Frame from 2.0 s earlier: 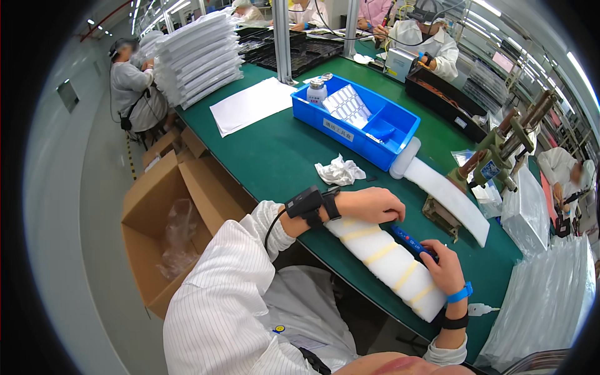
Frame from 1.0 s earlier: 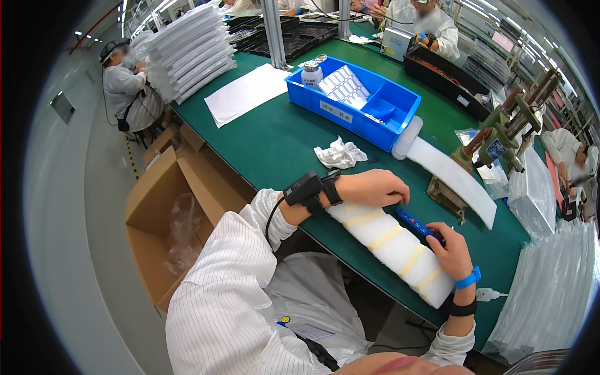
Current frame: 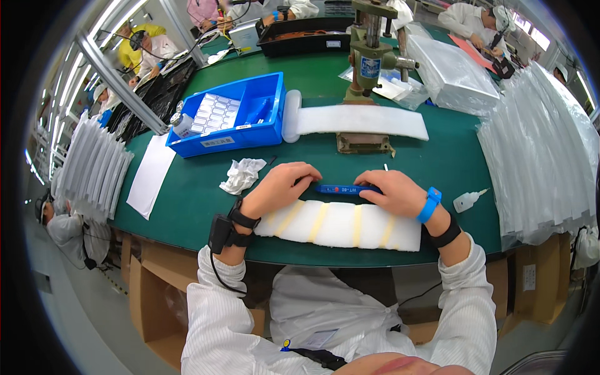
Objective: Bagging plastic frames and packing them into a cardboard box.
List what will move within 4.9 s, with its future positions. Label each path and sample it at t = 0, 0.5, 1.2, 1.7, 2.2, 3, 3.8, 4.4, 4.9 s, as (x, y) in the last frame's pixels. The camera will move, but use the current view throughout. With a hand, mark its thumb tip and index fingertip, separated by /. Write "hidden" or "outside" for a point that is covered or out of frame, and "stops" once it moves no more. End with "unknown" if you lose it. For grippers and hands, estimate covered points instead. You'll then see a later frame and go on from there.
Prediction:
open cardboard box: (173, 295) (173, 295) (173, 295) (173, 295) (173, 295) (189, 308) (187, 311) (190, 316) (189, 342)
left hand: (312, 179)/(317, 176) (311, 177)/(316, 174) (314, 179)/(318, 178) (304, 167)/(306, 170) (289, 255)/(296, 246) (229, 340)/(208, 326) (230, 335)/(229, 336) (239, 329)/(239, 328) outside/(242, 373)
right hand: (364, 193)/(362, 184) (365, 194)/(362, 184) (367, 194)/(363, 184) (414, 212)/(419, 202) (394, 332)/(392, 332) (403, 268)/(404, 266) (377, 249)/(378, 251) (360, 307)/(362, 307) (250, 319)/(256, 307)

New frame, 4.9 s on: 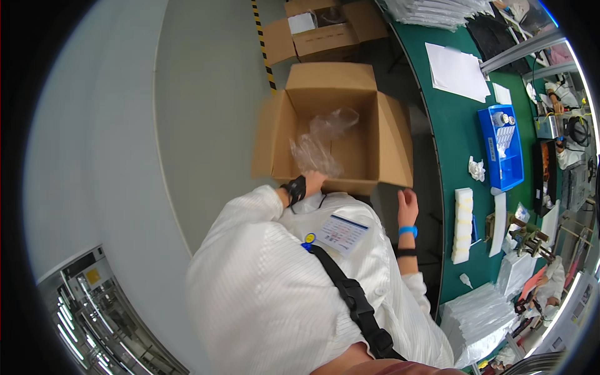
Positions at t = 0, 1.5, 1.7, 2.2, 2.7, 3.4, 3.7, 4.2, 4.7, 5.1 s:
open cardboard box: (332, 133) (264, 158) (275, 203) (249, 303) (263, 324) (331, 314) (346, 310) stops
crumpled clear plastic bag: (319, 143) (260, 154) (274, 160) (244, 272) (253, 242) (265, 207) (246, 223) (235, 231) (259, 236) (258, 204)
left hand: (323, 183)/(324, 182) (236, 172)/(246, 163) (258, 154)/(263, 147) (240, 255)/(252, 259) (255, 187)/(256, 184) (254, 220)/(259, 217) (240, 236)/(242, 232) (234, 246)/(235, 242) (254, 241)/(259, 238) (251, 208)/(254, 198)
right hand: (401, 193)/(405, 190) (268, 230)/(288, 224) (255, 248)/(273, 250) (222, 286)/(228, 288) (244, 303)/(246, 303) (319, 334)/(325, 336) (310, 309)/(319, 311) (301, 299)/(303, 294) (238, 256)/(249, 241) (256, 215)/(256, 209)

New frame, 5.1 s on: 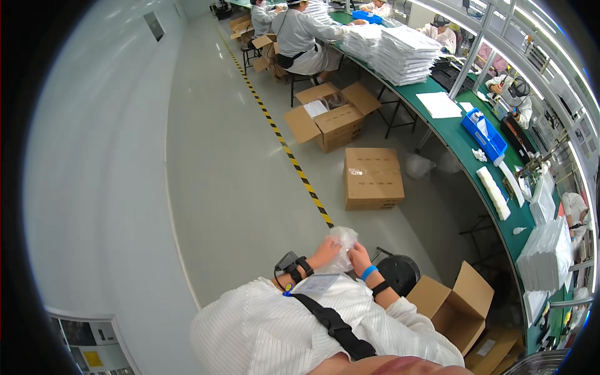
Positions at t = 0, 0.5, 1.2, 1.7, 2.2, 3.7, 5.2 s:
crumpled clear plastic bag: (342, 244) (346, 201) (372, 176) (367, 256) (365, 251) hidden hidden
stuffed whitish plastic bag: (418, 166) (418, 166) (418, 166) (418, 166) (416, 162) (396, 138) (395, 141)
left hand: (339, 246)/(338, 239) (345, 199)/(350, 196) (367, 171)/(373, 174) (375, 257)/(371, 256) (379, 253)/(376, 254) (397, 178)/(398, 180) (388, 165)/(386, 158)
right hand: (348, 249)/(345, 245) (353, 210)/(350, 185) (376, 178)/(372, 172) (421, 204)/(422, 205) (430, 175)/(431, 176) (399, 172)/(396, 168) (401, 170)/(401, 170)

